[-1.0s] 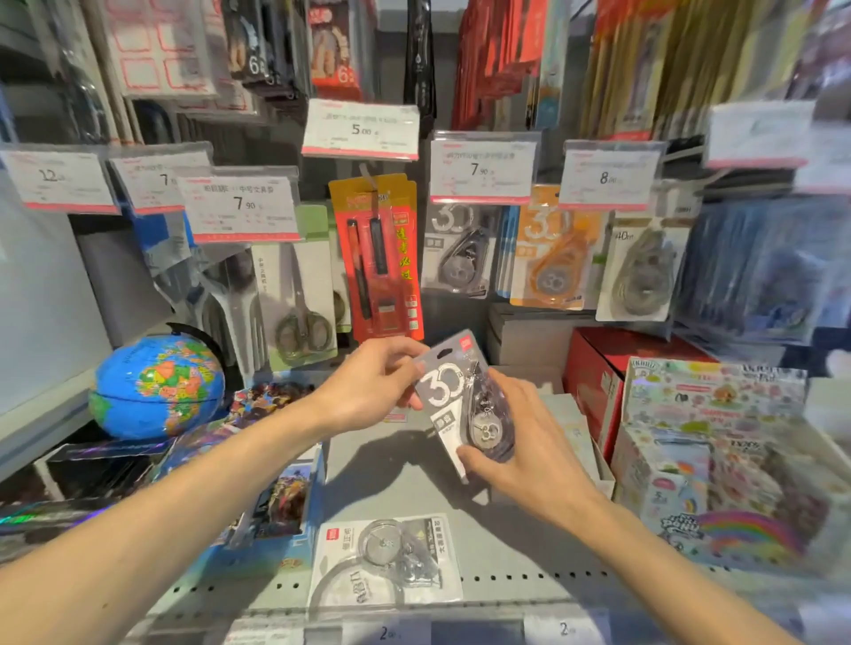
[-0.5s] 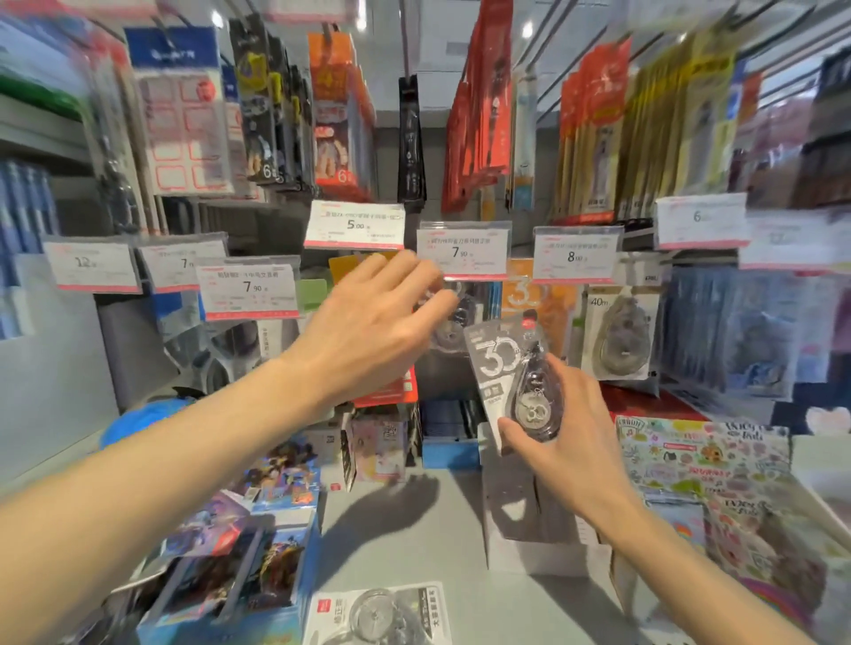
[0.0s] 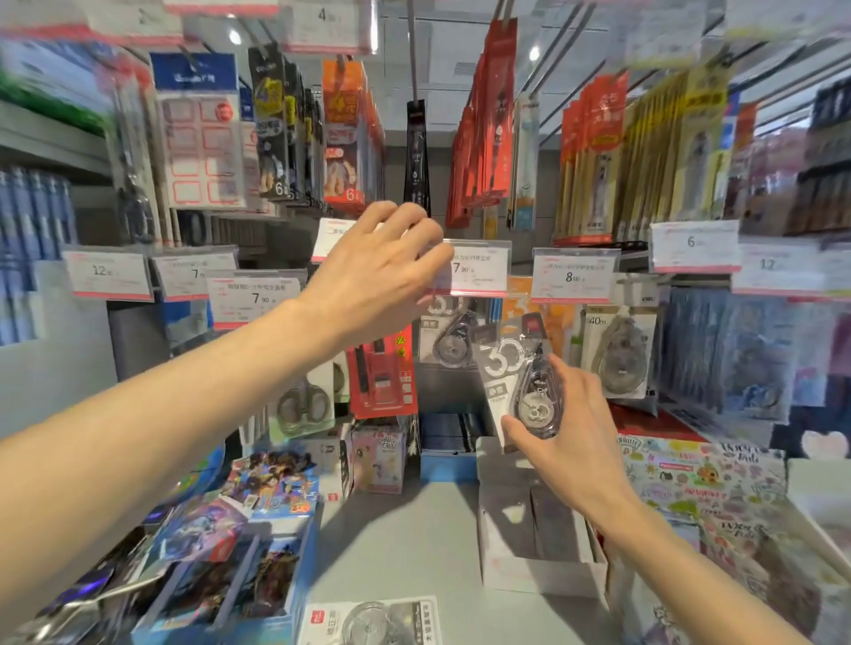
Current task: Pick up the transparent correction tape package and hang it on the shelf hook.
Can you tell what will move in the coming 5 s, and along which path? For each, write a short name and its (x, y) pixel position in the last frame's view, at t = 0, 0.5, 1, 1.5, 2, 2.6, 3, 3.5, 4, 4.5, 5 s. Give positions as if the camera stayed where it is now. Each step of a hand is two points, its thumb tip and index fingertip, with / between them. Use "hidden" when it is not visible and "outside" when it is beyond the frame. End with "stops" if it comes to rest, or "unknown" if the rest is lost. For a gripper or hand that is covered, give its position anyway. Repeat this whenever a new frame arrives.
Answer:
grey "30" correction tape package: (519, 378) (476, 336) (460, 329) (455, 326) stops
white-carded transparent correction tape package: (370, 625) (370, 625) (370, 625) (370, 625) (370, 625) (346, 644) (361, 515) (332, 440) (528, 402) (651, 389) (605, 388)
white and red 7.00 price tag: (468, 269) (472, 246) (471, 250) (468, 257) (464, 270) (464, 270) (464, 270) (464, 270) (464, 270) (464, 270) (472, 268)
left hand: (428, 285)/(430, 248) (432, 239)/(431, 234) (432, 244)/(428, 240) (423, 264)/(421, 257) (341, 479)/(348, 459) (314, 543)/(322, 539) (349, 485)/(355, 462) (341, 413)/(358, 399) (446, 371)/(459, 356) (512, 366)/(512, 343) (439, 289)/(445, 253)
right hand: (508, 419)/(552, 351) (462, 373)/(515, 306) (437, 355)/(493, 321) (434, 357)/(480, 337) (411, 515)/(426, 489) outside/(378, 596) (381, 526)/(415, 481) (363, 471)/(407, 413) (485, 473)/(513, 361) (561, 453)/(581, 353) (550, 442)/(581, 350)

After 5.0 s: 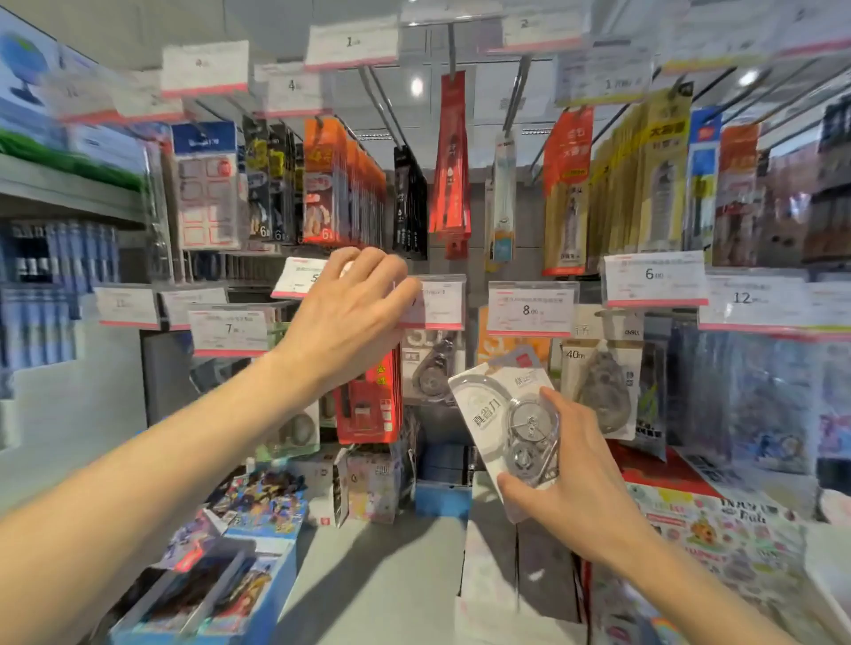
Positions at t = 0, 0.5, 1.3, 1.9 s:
white-carded transparent correction tape package: (513, 427) (423, 388) (417, 360) (416, 359)
white and red 7.00 price tag: (428, 302) (420, 282) (419, 286) (419, 293)
left hand: (395, 322)/(401, 288) (379, 279)/(375, 279) (377, 285)/(376, 285) (375, 298)/(374, 291)
right hand: (503, 481)/(543, 385) (415, 431)/(476, 347) (401, 389)/(437, 392) (432, 411)/(423, 346)

